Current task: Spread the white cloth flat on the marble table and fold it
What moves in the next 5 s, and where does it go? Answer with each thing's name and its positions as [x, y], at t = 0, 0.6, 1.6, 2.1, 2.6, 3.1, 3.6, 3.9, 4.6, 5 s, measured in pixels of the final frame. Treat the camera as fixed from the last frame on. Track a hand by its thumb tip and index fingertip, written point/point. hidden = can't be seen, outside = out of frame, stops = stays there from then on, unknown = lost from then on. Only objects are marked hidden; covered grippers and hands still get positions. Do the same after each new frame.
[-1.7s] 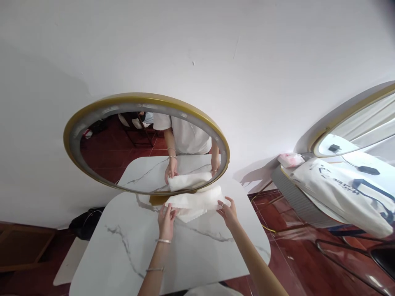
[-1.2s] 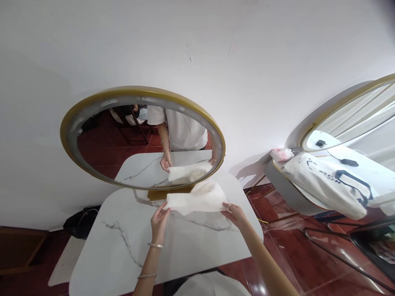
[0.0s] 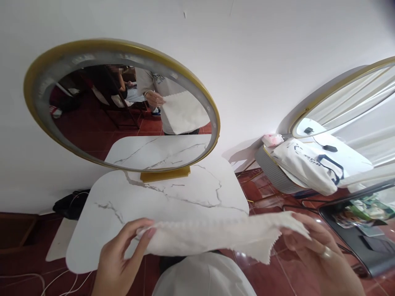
white cloth with scalloped edges: [222, 234] [212, 208] [208, 189] [210, 195] [215, 182] [216, 195] [217, 185] [216, 204] [210, 203] [174, 209]
left hand: [151, 231]/[152, 226] [183, 183]/[182, 184] [199, 165]/[193, 168] [199, 175]/[198, 167] [212, 181]/[209, 171] [213, 206]/[212, 191] [213, 196]/[211, 183] [213, 218]/[211, 203] [198, 185]/[193, 174] [162, 189]/[156, 178]

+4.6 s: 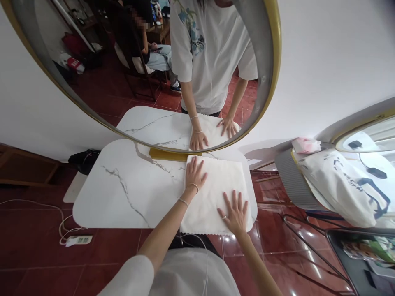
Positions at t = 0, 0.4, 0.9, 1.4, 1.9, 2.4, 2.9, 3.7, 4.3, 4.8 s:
white cloth with scalloped edges: [215, 196] [176, 192] [190, 194] [178, 192] [143, 193] [139, 187] [143, 170] [134, 167] [127, 166] [138, 199]
left hand: [206, 174]/[203, 161] [168, 169]/[164, 156] [182, 179]/[186, 168] [177, 194]/[174, 180] [142, 196]/[140, 182] [137, 163]/[133, 150] [135, 146]/[135, 140] [126, 163]/[126, 150] [114, 177]/[116, 164] [129, 211]/[127, 194]
right hand: [218, 208]/[224, 193] [176, 212]/[178, 193] [193, 208]/[195, 193] [186, 173]/[191, 160] [153, 174]/[157, 160] [146, 170]/[148, 157] [143, 148]/[149, 140] [133, 160]/[137, 147] [120, 171]/[125, 158] [132, 216]/[129, 200]

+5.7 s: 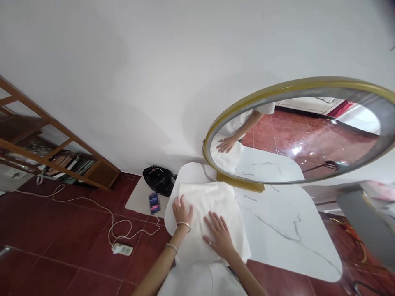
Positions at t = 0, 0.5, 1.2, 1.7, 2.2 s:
white cloth with scalloped edges: [210, 220] [235, 228] [303, 121] [316, 128] [306, 129]
left hand: [190, 206]/[185, 197] [231, 213]/[229, 216] [250, 70]/[246, 75] [322, 103]/[337, 76] [348, 92]/[352, 81]
right hand: [205, 235]/[204, 218] [221, 236]/[217, 227] [356, 89]/[338, 78] [365, 100]/[374, 88] [358, 108]/[387, 88]

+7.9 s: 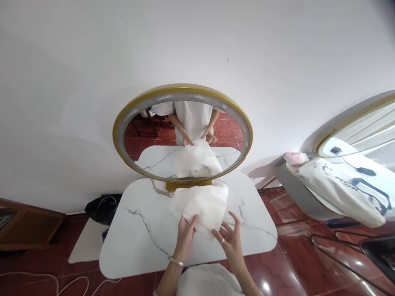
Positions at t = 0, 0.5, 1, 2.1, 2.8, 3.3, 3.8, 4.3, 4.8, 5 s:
white cloth with scalloped edges: [201, 207] [198, 208] [195, 212] [211, 222] [221, 219] [217, 218] [220, 219] [279, 207] [280, 261] [247, 236]
left hand: [199, 214]/[194, 213] [200, 216]/[197, 215] [199, 218]/[197, 216] [188, 209]/[187, 211] [192, 213]/[190, 215] [193, 230]/[193, 233] [194, 223]/[189, 227] [219, 223]/[217, 222] [217, 221]/[217, 229] [209, 198]/[210, 199]
right hand: [213, 231]/[224, 211] [219, 232]/[211, 231] [215, 230]/[207, 225] [245, 223]/[238, 222] [255, 211]/[257, 212] [249, 223]/[244, 224] [248, 213]/[248, 214] [352, 211]/[342, 212] [306, 215]/[297, 211] [264, 196]/[260, 192]

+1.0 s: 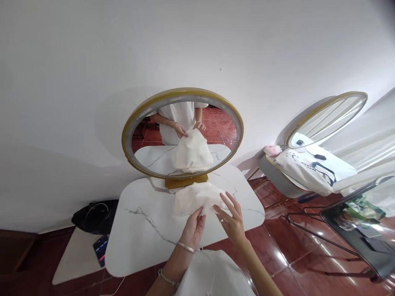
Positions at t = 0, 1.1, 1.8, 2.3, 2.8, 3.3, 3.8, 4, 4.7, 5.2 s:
white cloth with scalloped edges: [199, 200] [213, 208] [221, 204] [217, 205] [220, 205] [268, 181] [270, 225] [242, 217] [233, 205] [224, 191]
left hand: [203, 206]/[201, 204] [193, 198]/[191, 201] [197, 200]/[195, 203] [198, 217]/[198, 220] [199, 210]/[194, 215] [228, 197]/[226, 197] [220, 204]/[220, 210] [208, 189]/[208, 191] [216, 189]/[211, 179] [214, 172]/[207, 169]
right hand: [219, 211]/[212, 208] [240, 205]/[234, 206] [247, 195]/[248, 195] [242, 206]/[239, 207] [241, 197]/[242, 198] [312, 178]/[307, 180] [285, 189]/[279, 188] [252, 183]/[249, 179] [233, 182]/[234, 173] [217, 175]/[217, 167]

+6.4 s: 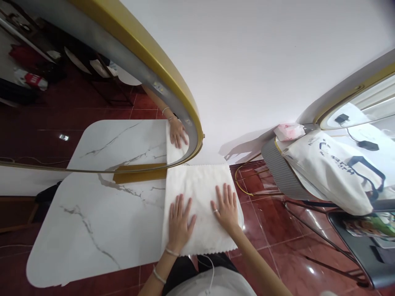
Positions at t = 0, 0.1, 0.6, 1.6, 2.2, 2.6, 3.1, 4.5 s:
white cloth with scalloped edges: [201, 209] [202, 204] [205, 182] [204, 211] [134, 226] [160, 217] [136, 226] [108, 202]
left hand: [194, 212]/[192, 196] [195, 207]/[193, 192] [197, 191]/[195, 180] [188, 189]/[185, 177] [127, 201]/[120, 188] [159, 193]/[162, 181] [122, 236]/[117, 220] [103, 186]/[99, 175]
right hand: [214, 198]/[218, 184] [214, 193]/[217, 179] [218, 182]/[220, 172] [204, 219]/[209, 202] [124, 277]/[117, 246] [153, 256]/[147, 231] [127, 274]/[120, 246] [108, 182]/[115, 170]

